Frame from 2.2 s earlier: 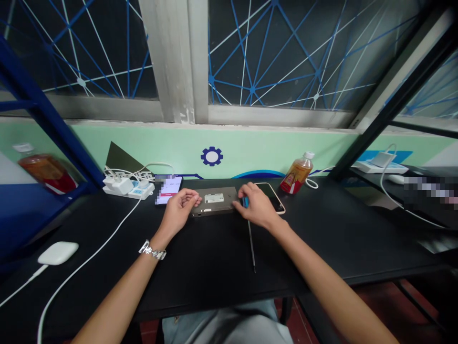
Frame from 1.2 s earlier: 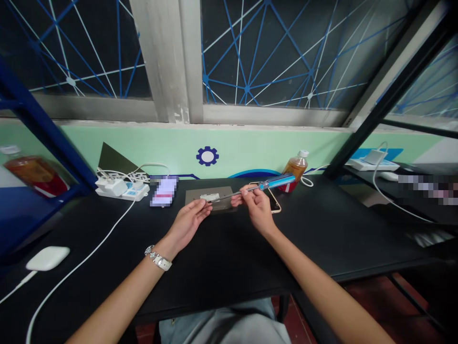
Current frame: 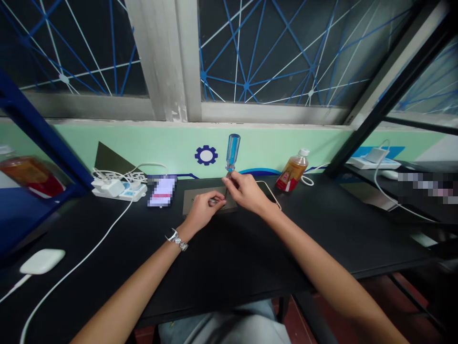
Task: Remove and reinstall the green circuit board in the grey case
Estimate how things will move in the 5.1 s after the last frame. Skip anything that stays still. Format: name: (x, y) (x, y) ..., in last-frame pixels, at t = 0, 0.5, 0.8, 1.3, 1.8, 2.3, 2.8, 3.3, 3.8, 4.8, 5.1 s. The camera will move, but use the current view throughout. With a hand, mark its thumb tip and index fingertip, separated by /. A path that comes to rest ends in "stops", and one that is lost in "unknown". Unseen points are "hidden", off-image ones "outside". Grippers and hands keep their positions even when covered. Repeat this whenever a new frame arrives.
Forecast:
right hand: (224, 180)/(232, 188) (228, 187)/(221, 185) (225, 186)/(226, 189) (225, 187)/(223, 181) (224, 188)/(227, 188) (224, 189)/(220, 180) (223, 189)/(228, 188) (228, 189)/(222, 184) (224, 188)/(230, 190) (223, 191)/(220, 187) (221, 189)/(230, 192)

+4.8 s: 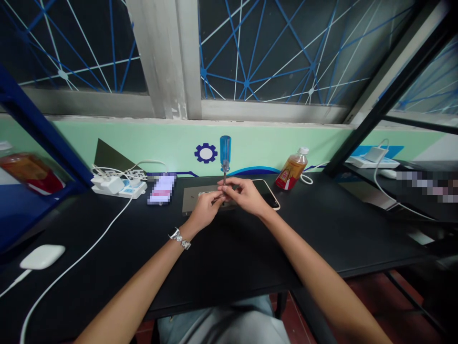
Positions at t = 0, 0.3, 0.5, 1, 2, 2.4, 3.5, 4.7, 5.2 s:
blue-handled screwdriver: (225, 168) (230, 168) (226, 167) (231, 167) (224, 167) (227, 168) (230, 166) (259, 162) (250, 165)
grey case base with green circuit board: (208, 198) (208, 198) (208, 198) (208, 198) (208, 198) (208, 198) (208, 198) (209, 202) (206, 210)
left hand: (227, 197)/(232, 199) (229, 199)/(226, 197) (226, 197)/(228, 198) (228, 198)/(225, 198) (225, 198)/(229, 196) (226, 197)/(225, 197) (217, 212)/(223, 209) (220, 207)/(208, 187) (216, 191)/(223, 187)
right hand: (222, 188)/(218, 184) (220, 186)/(229, 189) (219, 189)/(221, 185) (221, 187)/(229, 191) (224, 187)/(221, 186) (222, 189)/(225, 186) (222, 184)/(230, 189) (249, 172)/(247, 177) (242, 177)/(239, 181)

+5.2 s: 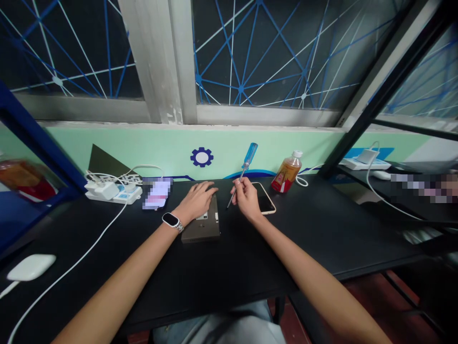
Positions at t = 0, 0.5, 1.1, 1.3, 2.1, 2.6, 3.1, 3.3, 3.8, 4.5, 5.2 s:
blue-handled screwdriver: (244, 169) (233, 158) (216, 158) (213, 160) stops
right hand: (237, 181)/(234, 185) (223, 167)/(225, 170) (210, 174)/(211, 176) (209, 177)/(209, 178) (203, 180)/(210, 179) (206, 179)/(205, 180) (205, 182)/(211, 181) (205, 180)/(206, 181) (204, 181)/(210, 180) (206, 181)/(208, 182) (205, 179)/(206, 183)

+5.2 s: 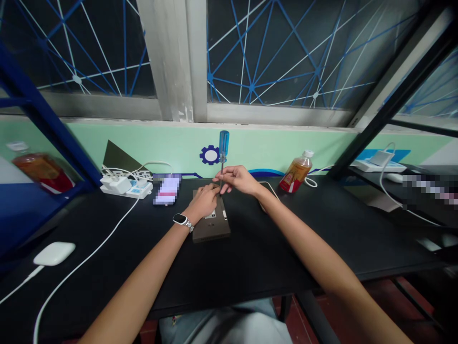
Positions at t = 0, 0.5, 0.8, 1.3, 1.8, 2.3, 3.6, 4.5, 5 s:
blue-handled screwdriver: (223, 160) (224, 158) (224, 158) (222, 160) (225, 159) (226, 159) (259, 184) (256, 186) (260, 185)
left hand: (216, 194)/(224, 192) (216, 195)/(223, 193) (215, 195)/(222, 194) (216, 195)/(223, 193) (215, 195)/(223, 194) (216, 195)/(223, 192) (219, 196)/(220, 198) (217, 195)/(220, 195) (175, 198)/(178, 199)
right hand: (218, 176)/(218, 180) (218, 176)/(220, 178) (216, 177)/(221, 176) (218, 178)/(218, 174) (219, 177)/(219, 175) (220, 176)/(217, 177) (241, 189)/(248, 186) (238, 187)/(241, 188) (238, 187)/(244, 188)

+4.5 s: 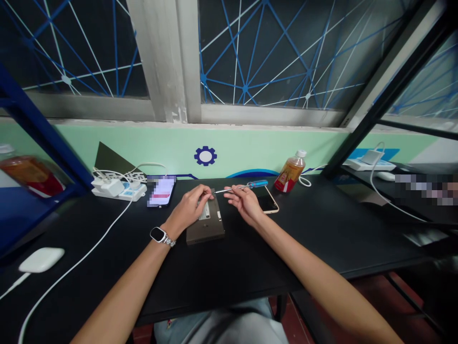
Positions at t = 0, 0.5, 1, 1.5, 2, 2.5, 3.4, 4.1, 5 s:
blue-handled screwdriver: (244, 187) (248, 186) (242, 187) (239, 204) (233, 189) (233, 189) (233, 189) (233, 189) (242, 197)
grey case base with green circuit board: (205, 215) (205, 215) (205, 215) (212, 213) (211, 206) (208, 208) (203, 200) (210, 216) (210, 219)
grey metal case cover: hidden hidden hidden hidden hidden (209, 198) (228, 193) (206, 171) (205, 183)
left hand: (210, 196)/(213, 196) (169, 200)/(172, 201) (187, 194)/(188, 189) (201, 195)/(200, 187) (198, 189)/(196, 200) unknown
right hand: (232, 187)/(235, 189) (232, 188)/(238, 189) (234, 186)/(237, 193) (238, 206)/(243, 205) (219, 208)/(219, 197) (229, 206)/(225, 198) (235, 186)/(238, 195) (217, 180)/(215, 177) (233, 195)/(236, 191)

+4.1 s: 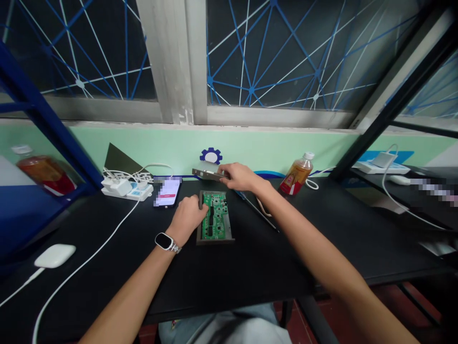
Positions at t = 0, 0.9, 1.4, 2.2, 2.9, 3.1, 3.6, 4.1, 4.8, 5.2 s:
blue-handled screwdriver: (253, 205) (249, 200) (239, 185) (221, 167) (218, 168) stops
grey metal case cover: (212, 172) (210, 184) stops
left hand: (206, 205)/(201, 208) (217, 193)/(220, 193) (215, 196)/(222, 194) (220, 193)/(223, 193) (219, 194)/(220, 196) (219, 194)/(220, 196) (219, 194)/(220, 195) (220, 194)/(220, 196) (219, 191)/(223, 191) (220, 192)/(221, 191)
right hand: (223, 181)/(221, 178) (238, 196)/(242, 192) (228, 177)/(232, 173) (218, 164)/(222, 152) (216, 167)/(217, 159) (212, 168)/(223, 166) (212, 166)/(225, 173) (215, 167)/(222, 172) (213, 167)/(226, 171) (213, 167)/(223, 172)

